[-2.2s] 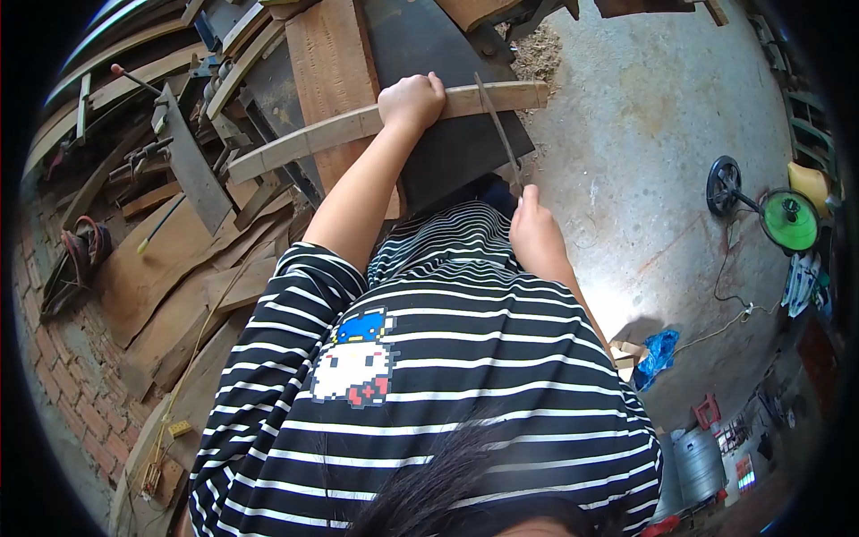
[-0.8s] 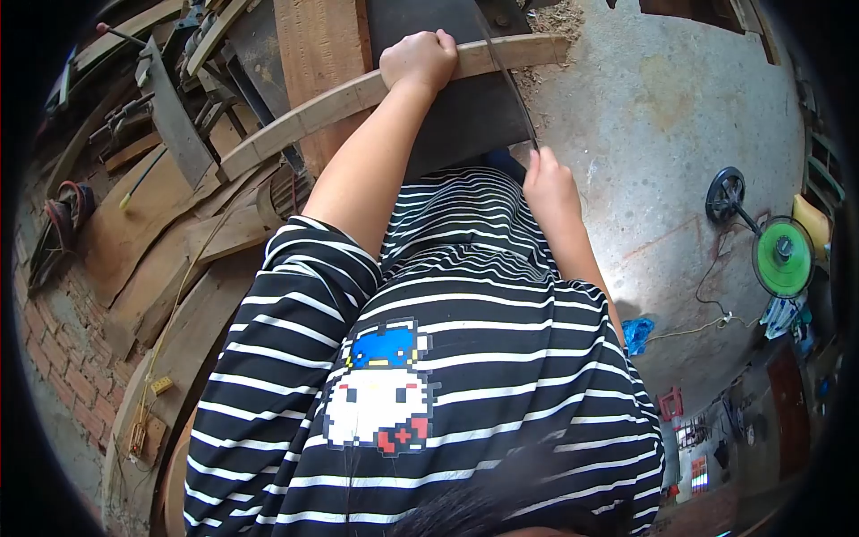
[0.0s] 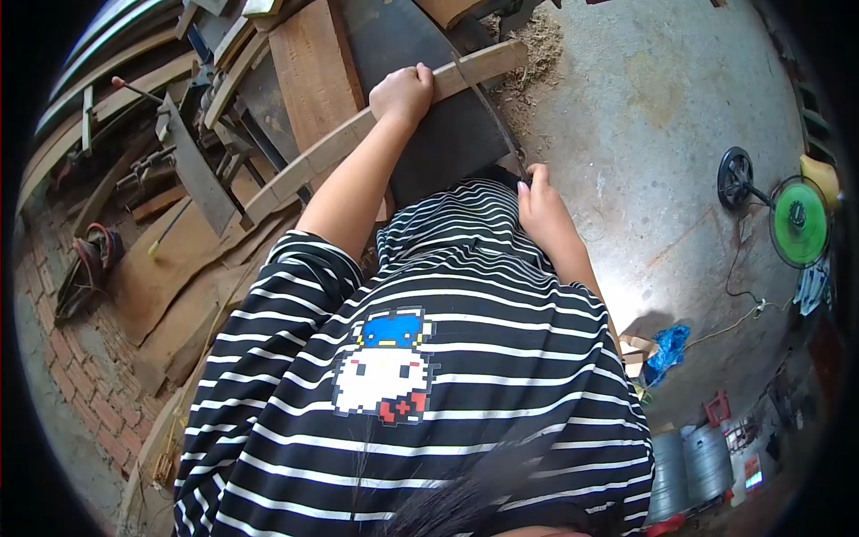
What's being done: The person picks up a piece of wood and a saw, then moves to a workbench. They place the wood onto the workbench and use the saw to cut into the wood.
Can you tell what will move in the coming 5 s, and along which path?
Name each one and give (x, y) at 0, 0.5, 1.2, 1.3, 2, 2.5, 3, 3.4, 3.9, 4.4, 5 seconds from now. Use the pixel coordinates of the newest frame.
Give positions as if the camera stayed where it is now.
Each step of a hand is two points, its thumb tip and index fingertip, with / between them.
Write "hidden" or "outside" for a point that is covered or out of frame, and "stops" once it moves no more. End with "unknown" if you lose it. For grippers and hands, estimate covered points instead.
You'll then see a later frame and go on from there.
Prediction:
long curved wooden piece: (362, 124) (373, 145) (374, 142) (373, 144) (366, 139) (371, 136) stops
narrow hand saw with black handle: (495, 114) (499, 138) (501, 137) (488, 117) (491, 106) (460, 80) (498, 120) (481, 95) (489, 110) (501, 118) (502, 122)
left hand: (423, 66)/(417, 81) (432, 90)/(427, 106) (431, 90)/(426, 103) (431, 90)/(427, 104) (418, 73)/(412, 88) (421, 74)/(418, 91) (424, 74)/(422, 92) (425, 76)/(423, 95) stops
right hand: (524, 182)/(530, 171) (527, 199)/(535, 198) (523, 197)/(528, 202) (513, 174)/(517, 179) (514, 159)/(518, 164) (488, 128)/(493, 133) (526, 180)/(529, 182) (510, 151)/(516, 157) (515, 163)/(523, 174) (530, 168)/(534, 172) (528, 171)/(534, 177)

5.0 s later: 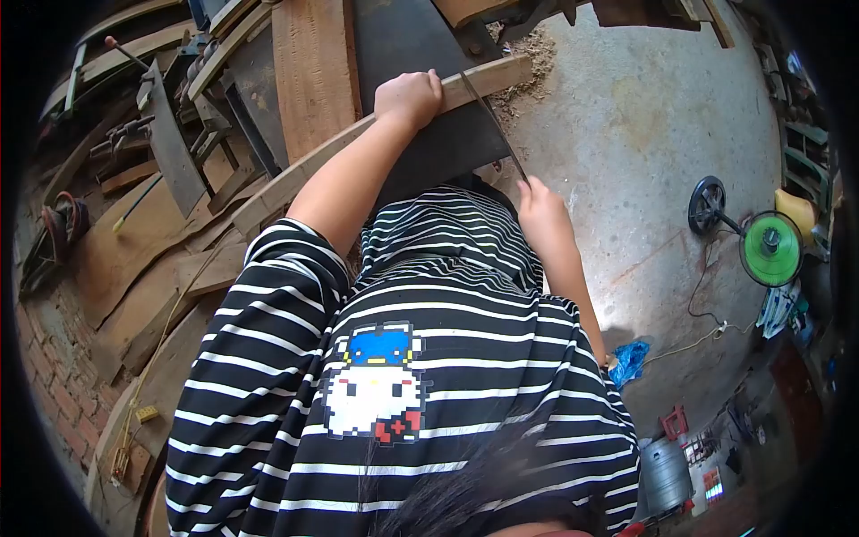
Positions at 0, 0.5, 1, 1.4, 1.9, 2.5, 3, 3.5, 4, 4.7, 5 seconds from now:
narrow hand saw with black handle: (499, 128) (456, 71) (485, 106) (494, 119) (483, 103) (497, 124) (494, 117) (488, 106) (489, 111) (486, 106) (483, 102)
right hand: (520, 179)/(523, 186) (480, 116)/(485, 126) (502, 156)/(506, 166) (513, 167)/(515, 174) (505, 154)/(510, 160) (521, 182)/(524, 189) (520, 170)/(524, 178) (514, 160)/(515, 165) (509, 164)/(511, 170) (504, 158)/(508, 164) (504, 150)/(507, 155)

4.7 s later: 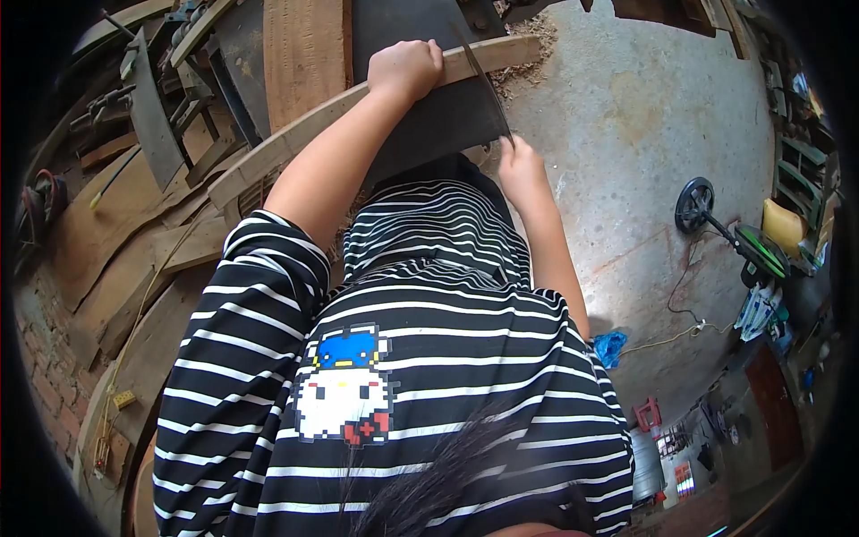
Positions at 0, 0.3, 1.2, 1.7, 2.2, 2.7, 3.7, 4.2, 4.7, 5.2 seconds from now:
narrow hand saw with black handle: (487, 83) (484, 78) (472, 56) (468, 49) (473, 46) (590, 50) (482, 74) (479, 72) (490, 92) (494, 95)
right hand: (503, 139)/(505, 145) (503, 130)/(505, 136) (494, 105)/(496, 111) (489, 104)/(492, 111) (494, 104)/(499, 113) (571, 121)/(559, 125) (502, 135)/(510, 141) (501, 130)/(509, 140) (509, 163)/(514, 168) (512, 159)/(516, 162)

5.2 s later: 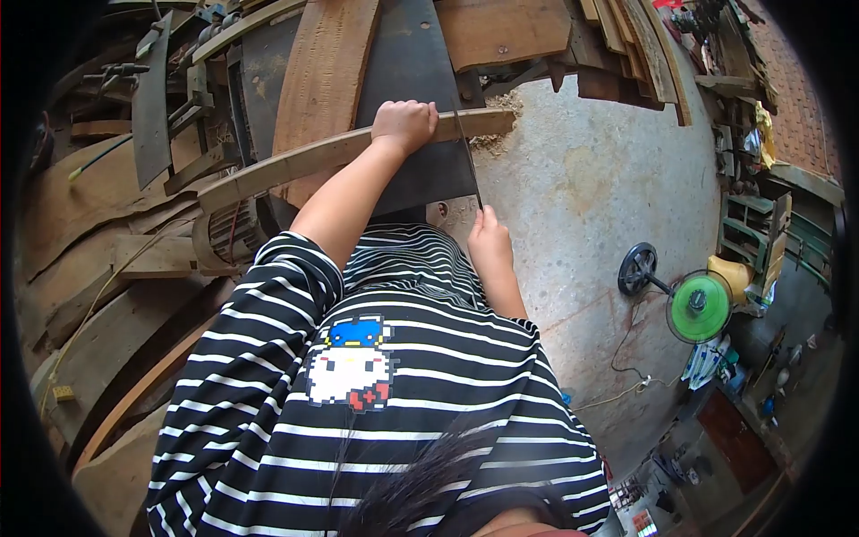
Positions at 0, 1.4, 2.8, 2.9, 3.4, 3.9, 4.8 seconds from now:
narrow hand saw with black handle: (470, 157) (454, 109) (475, 159) (474, 156) (472, 159) (460, 125) (476, 174)
right hand: (479, 212)/(481, 215) (467, 160)/(468, 166) (485, 213)/(487, 219) (484, 212)/(486, 218) (482, 211)/(484, 214) (470, 173)/(471, 179) (489, 235)/(496, 218)

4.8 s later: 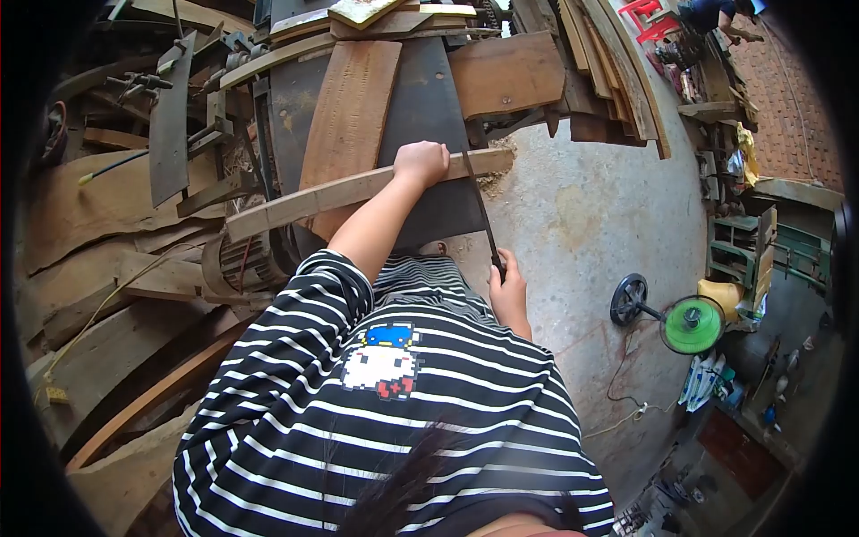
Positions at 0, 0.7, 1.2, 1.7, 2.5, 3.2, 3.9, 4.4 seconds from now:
narrow hand saw with black handle: (483, 212) (453, 135) (460, 113) (463, 112) (461, 105) (461, 100) (425, 90) (431, 114)
right hand: (495, 267)/(501, 251) (466, 181)/(470, 169) (487, 147)/(484, 139) (480, 143)/(480, 134) (482, 140)/(482, 130) (485, 134)/(484, 123) (443, 126)/(444, 112) (466, 148)/(462, 132)

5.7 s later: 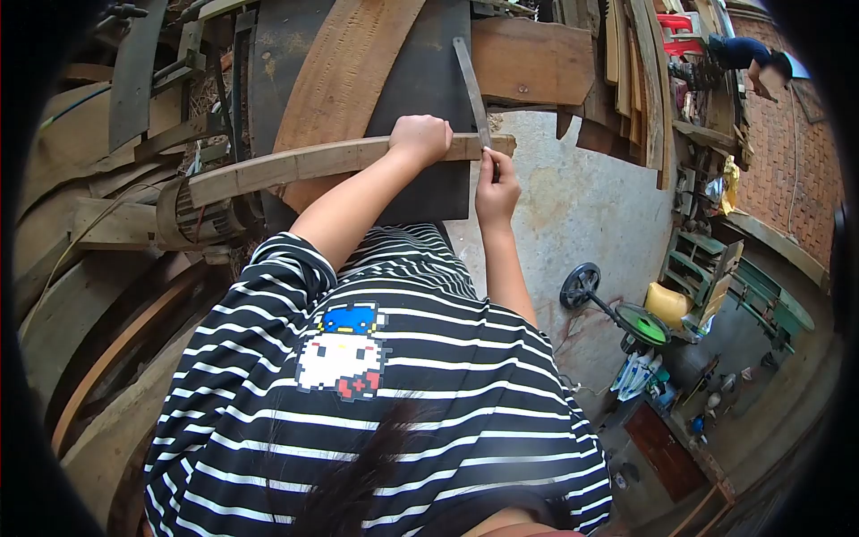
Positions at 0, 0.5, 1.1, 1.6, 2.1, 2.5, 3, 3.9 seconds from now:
narrow hand saw with black handle: (476, 99) (470, 106) (476, 104) (494, 102) (520, 69) (521, 71) (498, 82) (463, 138)
right hand: (484, 155)/(485, 151) (486, 159)/(484, 163) (485, 157)/(492, 153) (513, 147)/(517, 137) (564, 94)/(565, 83) (577, 101)/(575, 94) (532, 127)/(532, 124) (467, 194)/(469, 192)

